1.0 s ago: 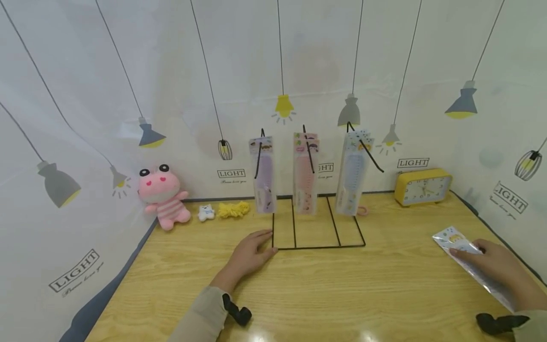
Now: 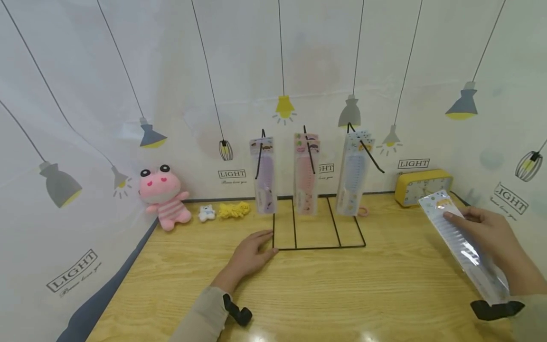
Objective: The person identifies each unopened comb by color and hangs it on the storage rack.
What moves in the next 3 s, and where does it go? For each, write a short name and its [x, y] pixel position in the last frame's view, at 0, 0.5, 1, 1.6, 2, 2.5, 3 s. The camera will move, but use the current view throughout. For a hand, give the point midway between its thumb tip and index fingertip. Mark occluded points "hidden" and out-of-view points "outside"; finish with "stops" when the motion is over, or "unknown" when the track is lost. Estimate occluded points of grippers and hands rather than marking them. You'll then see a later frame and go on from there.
packaged blue comb: [465, 247] [420, 224] [389, 216] [382, 214] [376, 209] [362, 190] [355, 180]
right hand: [440, 216] [413, 198] [387, 195] [380, 192] [374, 188] [367, 177] [361, 168]

